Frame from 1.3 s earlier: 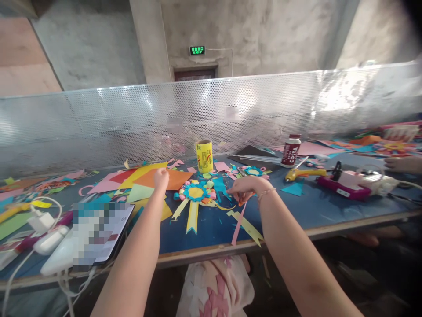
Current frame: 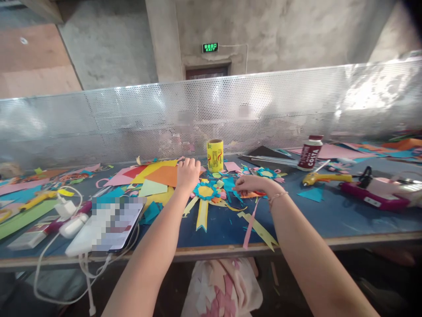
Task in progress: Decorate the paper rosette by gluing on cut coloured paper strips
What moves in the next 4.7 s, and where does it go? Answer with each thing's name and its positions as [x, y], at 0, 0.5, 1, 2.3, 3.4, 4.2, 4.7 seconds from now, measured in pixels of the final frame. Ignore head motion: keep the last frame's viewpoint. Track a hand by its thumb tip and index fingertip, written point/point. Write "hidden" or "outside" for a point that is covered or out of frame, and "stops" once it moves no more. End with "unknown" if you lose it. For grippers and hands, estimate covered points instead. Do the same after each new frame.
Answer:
orange paper strip: [251, 195] [251, 195] [246, 189] [225, 170] [223, 180] [231, 173] [213, 173]
left hand: [196, 166]/[198, 165] [199, 173]/[199, 175] [198, 174]/[199, 175] [217, 169]/[220, 171] [219, 175]/[215, 173] [219, 175]/[216, 178] [214, 177]/[211, 184]
right hand: [231, 192]/[242, 194] [229, 189]/[241, 192] [230, 184]/[229, 181] [227, 166]/[229, 163] [216, 175]/[218, 172] [220, 170]/[224, 171] [155, 204]/[144, 202]

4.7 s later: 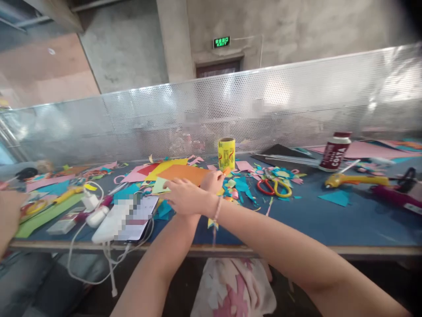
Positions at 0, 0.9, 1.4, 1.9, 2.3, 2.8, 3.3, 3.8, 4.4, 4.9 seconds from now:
yellow hot glue gun: [349, 180] hidden hidden hidden [266, 139] [257, 157] [252, 158] stops
left hand: [225, 176]/[223, 183] [224, 176]/[223, 179] [224, 176]/[222, 180] [224, 173]/[222, 177] [219, 171]/[217, 175] stops
right hand: [168, 201]/[159, 198] [298, 160]/[291, 159] unknown

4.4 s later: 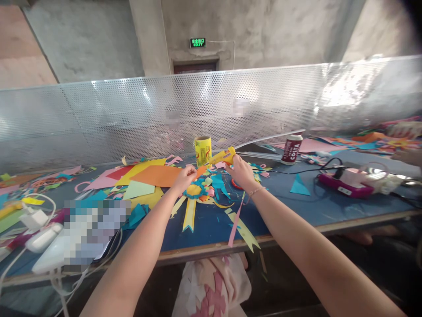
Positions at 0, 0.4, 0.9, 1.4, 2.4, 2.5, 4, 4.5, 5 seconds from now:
orange paper strip: [200, 170] [199, 170] [199, 169] [199, 167] [206, 164] [208, 164] [206, 171] stops
yellow hot glue gun: [224, 156] [223, 156] [223, 157] [229, 154] [245, 175] stops
right hand: [226, 164]/[230, 163] [226, 164]/[231, 163] [226, 165]/[231, 162] [226, 163]/[233, 158] [206, 167]/[210, 169] [205, 167]/[209, 169] [206, 169]/[215, 166] [206, 169]/[218, 166] [207, 169]/[213, 165]

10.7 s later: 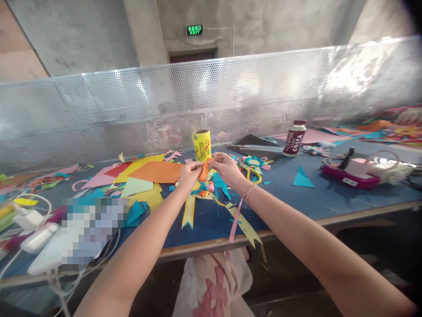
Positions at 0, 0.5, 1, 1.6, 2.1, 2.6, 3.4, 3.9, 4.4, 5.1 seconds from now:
orange paper strip: [204, 170] [205, 171] [205, 170] [195, 162] [201, 159] [211, 158] [209, 165] [209, 164] [210, 165] [218, 160]
blue and yellow paper rosette with ribbon tails: [195, 187] [195, 187] [195, 187] [195, 187] [195, 187] [193, 186] [193, 185] [194, 185] [195, 185] [192, 170]
left hand: [205, 167]/[206, 165] [207, 167]/[207, 166] [206, 166]/[205, 164] [197, 162]/[195, 161] [199, 164]/[195, 160] [193, 180]/[178, 179] [190, 169]/[187, 173] unknown
right hand: [207, 162]/[213, 156] [208, 161]/[213, 156] [208, 161]/[213, 156] [199, 170]/[204, 165] [202, 166]/[204, 165] [212, 163]/[216, 161] [211, 166]/[216, 166] [211, 166]/[216, 166] [212, 166]/[217, 166] [217, 161]/[221, 160]

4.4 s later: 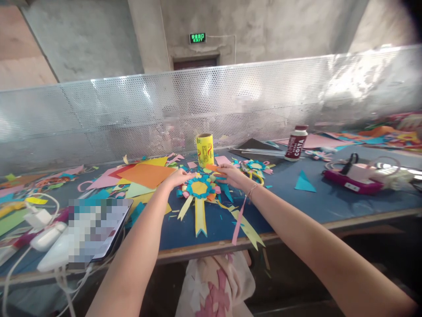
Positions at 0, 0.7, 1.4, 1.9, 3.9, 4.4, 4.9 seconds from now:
orange paper strip: [212, 168] [221, 163] [218, 159] [226, 154] [200, 152] [201, 155] [200, 156]
blue and yellow paper rosette with ribbon tails: [199, 188] [196, 173] [201, 181] [204, 179] stops
left hand: [198, 176]/[189, 177] [192, 167]/[186, 157] [196, 177]/[191, 163] [199, 174]/[196, 158] [199, 172]/[192, 156] stops
right hand: [214, 170]/[219, 169] [220, 164]/[223, 164] [220, 160]/[225, 161] [226, 155]/[230, 150] [202, 162]/[197, 160] [198, 161]/[200, 163] [198, 157]/[195, 156]

